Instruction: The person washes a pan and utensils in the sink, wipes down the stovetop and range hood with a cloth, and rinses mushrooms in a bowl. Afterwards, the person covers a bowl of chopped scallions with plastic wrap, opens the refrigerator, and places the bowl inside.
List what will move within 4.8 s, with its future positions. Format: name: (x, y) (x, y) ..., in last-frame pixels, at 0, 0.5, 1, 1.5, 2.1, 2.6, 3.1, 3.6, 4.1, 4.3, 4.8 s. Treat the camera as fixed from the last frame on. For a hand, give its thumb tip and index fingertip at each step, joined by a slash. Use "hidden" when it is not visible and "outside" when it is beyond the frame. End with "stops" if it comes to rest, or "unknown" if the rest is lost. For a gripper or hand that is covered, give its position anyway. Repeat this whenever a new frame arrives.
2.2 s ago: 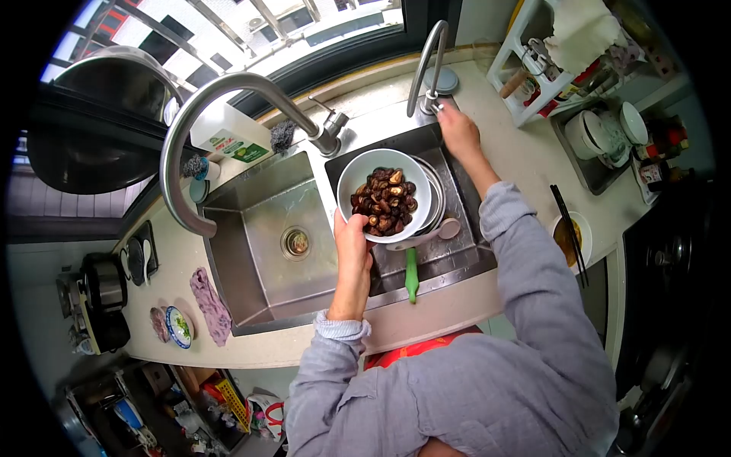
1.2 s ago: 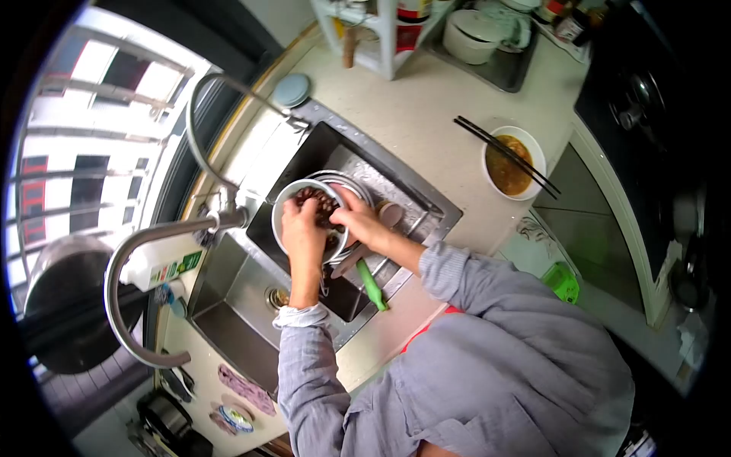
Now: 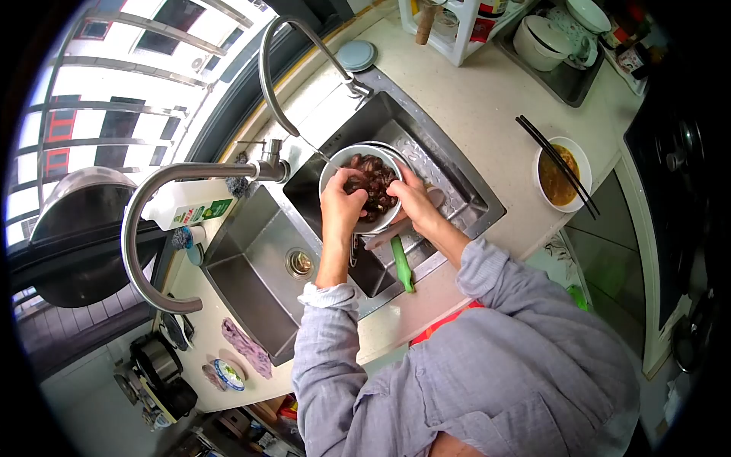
white bowl of mushrooms: (362, 187) (361, 189) (356, 186) (364, 184) (345, 195) (327, 225) (290, 294) (270, 306) (260, 307) (253, 314) (270, 303)
left hand: (368, 193)/(362, 174) (380, 195)/(370, 173) (372, 202)/(368, 169) (342, 205)/(327, 194) (346, 230)/(337, 211) (327, 260)/(318, 238) (266, 311)/(257, 296) (265, 298)/(257, 285) (260, 296)/(256, 281) (252, 304)/(247, 289) (257, 300)/(251, 284)
right hand: (392, 187)/(387, 159) (393, 190)/(387, 160) (390, 194)/(382, 166) (397, 186)/(392, 158) (359, 102)/(360, 100) (346, 111)/(357, 96) (305, 280)/(301, 260) (269, 310)/(268, 286) (254, 322)/(247, 296) (251, 327)/(238, 303) (271, 302)/(265, 276)

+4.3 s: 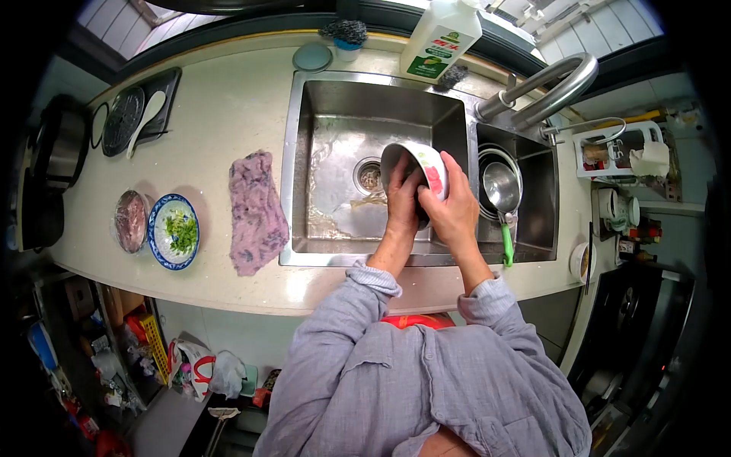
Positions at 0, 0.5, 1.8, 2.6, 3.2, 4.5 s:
white bowl of mushrooms: (417, 178) (449, 186) (513, 161) (529, 171) (528, 176) (517, 171)
left hand: (420, 168)/(416, 150) (448, 173)/(439, 153) (522, 181)/(512, 161) (531, 188)/(524, 169) (528, 193)/(521, 172) (521, 189)/(511, 169)
right hand: (427, 190)/(448, 155) (479, 188)/(481, 164) (546, 166)/(549, 153) (537, 183)/(531, 173) (529, 192)/(528, 182) (542, 169)/(541, 165)

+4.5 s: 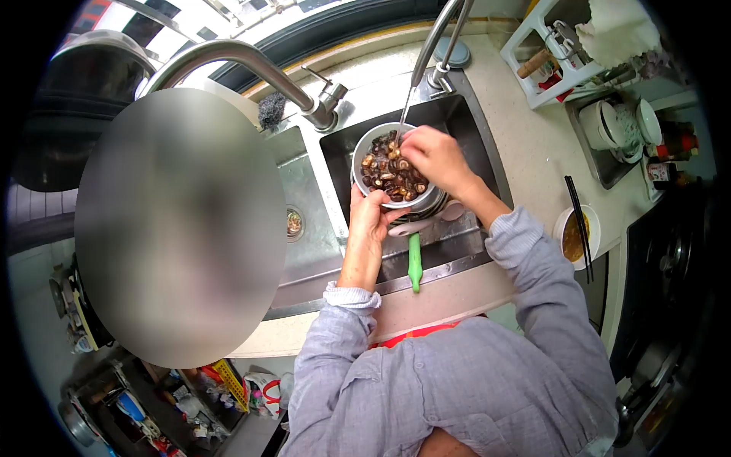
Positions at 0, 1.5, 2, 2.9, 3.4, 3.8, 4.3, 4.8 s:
white bowl of mushrooms: (394, 166) (232, 225) (165, 232) (152, 223) stops
pink patterned cloth: (203, 295) (203, 295) (203, 295) (191, 220) (199, 260) (198, 271) stops
white bowl of yellow sauce: (577, 236) (577, 236) (577, 236) (577, 236) (577, 236) (577, 236) (576, 225) (573, 203)
pair of black chopsticks: (580, 228) (580, 228) (580, 228) (580, 228) (580, 228) (580, 228) (582, 216) (576, 189)
left hand: (388, 197)/(377, 172) (232, 260)/(229, 236) (172, 247)/(174, 241) (187, 215)/(179, 208) (200, 273)/(187, 261) (225, 287)/(222, 262) (313, 302)/(309, 287) (352, 311)/(348, 294)
right hand: (408, 153)/(407, 148) (395, 218)/(391, 210) (294, 284)/(294, 277) (264, 298)/(266, 293) (282, 306)/(282, 297) (337, 300)/(329, 277) (561, 257)/(603, 228) (562, 231)/(595, 196)

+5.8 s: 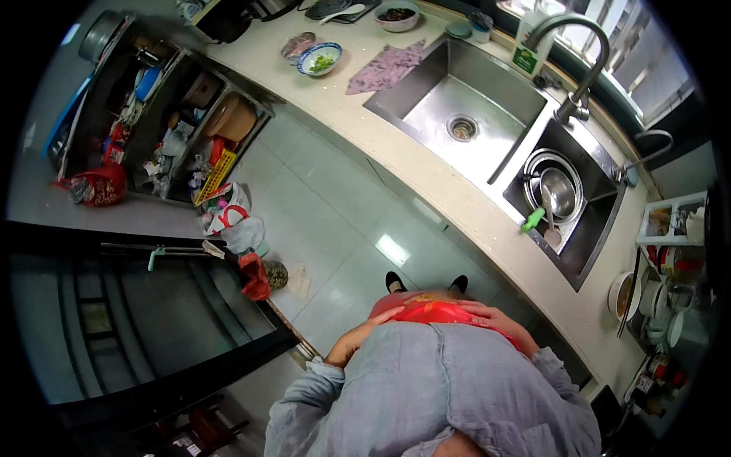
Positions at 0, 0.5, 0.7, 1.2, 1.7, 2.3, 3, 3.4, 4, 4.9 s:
left hand: (395, 324)/(404, 310) (331, 305)/(341, 294) (327, 284)/(329, 267) (345, 237)/(348, 232) (433, 372)/(440, 358) outside/(559, 456) unknown
right hand: (472, 320)/(460, 309) (365, 294)/(365, 283) (344, 284)/(345, 272) (402, 323)/(419, 308) outside unknown

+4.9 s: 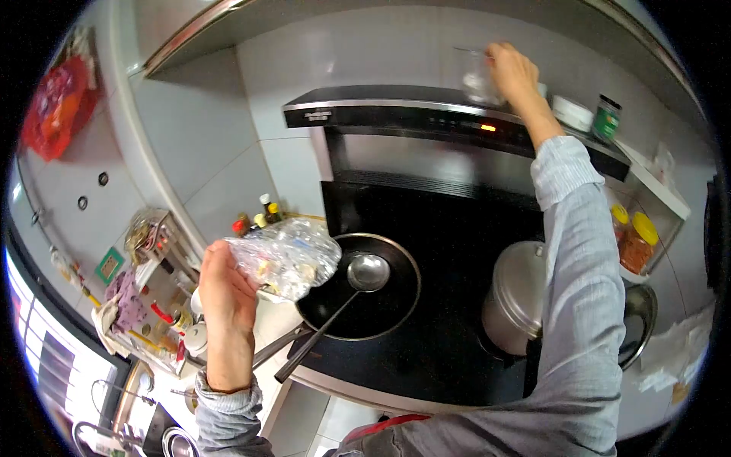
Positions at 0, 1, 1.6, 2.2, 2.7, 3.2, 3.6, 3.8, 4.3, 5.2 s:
clear plastic wrap cover: (283, 259) outside hidden hidden hidden hidden hidden hidden hidden hidden
left hand: (220, 243)/(227, 241) outside unknown
right hand: (491, 60)/(490, 52) outside unknown

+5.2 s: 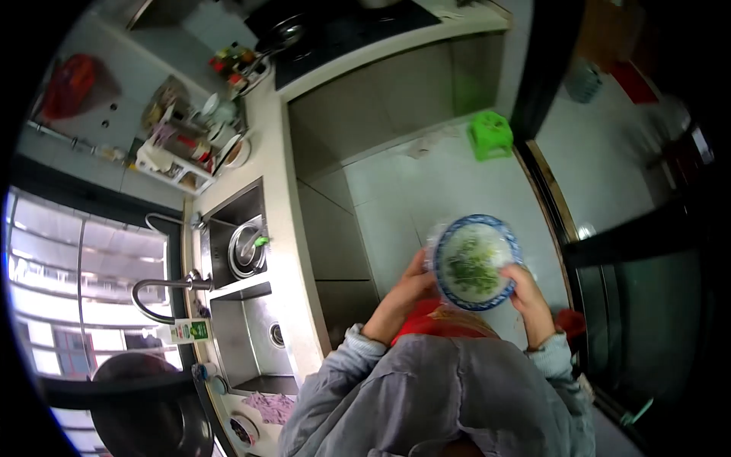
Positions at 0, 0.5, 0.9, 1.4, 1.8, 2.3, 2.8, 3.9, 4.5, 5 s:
clear plastic wrap cover: (475, 262) (489, 148) (478, 80) (475, 40) (483, 33) (459, 16) (380, 48) (414, 35) (437, 27) (520, 52)
blue-rimmed bowl of scallions: (476, 263) (490, 145) (479, 77) (476, 36) (483, 30) (459, 14) (379, 46) (413, 31) (436, 22) (521, 46)
wrapped steel bowl of meat: (436, 254) (450, 124) (450, 72) (451, 33) (461, 31) (437, 20) (360, 60) hidden hidden hidden
small white rag: hidden (452, 12) (452, 12) (452, 12) (445, 9) (424, 12) (259, 153) (351, 15) (370, 18) outside
left hand: (441, 276)/(440, 247) (454, 134)/(458, 127) (439, 65)/(446, 71) (441, 33)/(442, 37) (454, 14)/(449, 8) (419, 16)/(415, 10) (274, 148)/(266, 151) (352, 17)/(348, 10) (372, 16)/(370, 15) (465, 2)/outside
right hand: (502, 270)/(493, 266) (513, 162)/(510, 160) (497, 87)/(487, 86) (492, 44)/(485, 46) (496, 34)/(490, 35) (472, 13)/(465, 18) (395, 37)/(392, 40) (427, 29)/(425, 35) (452, 29)/(449, 32) (532, 57)/(527, 61)

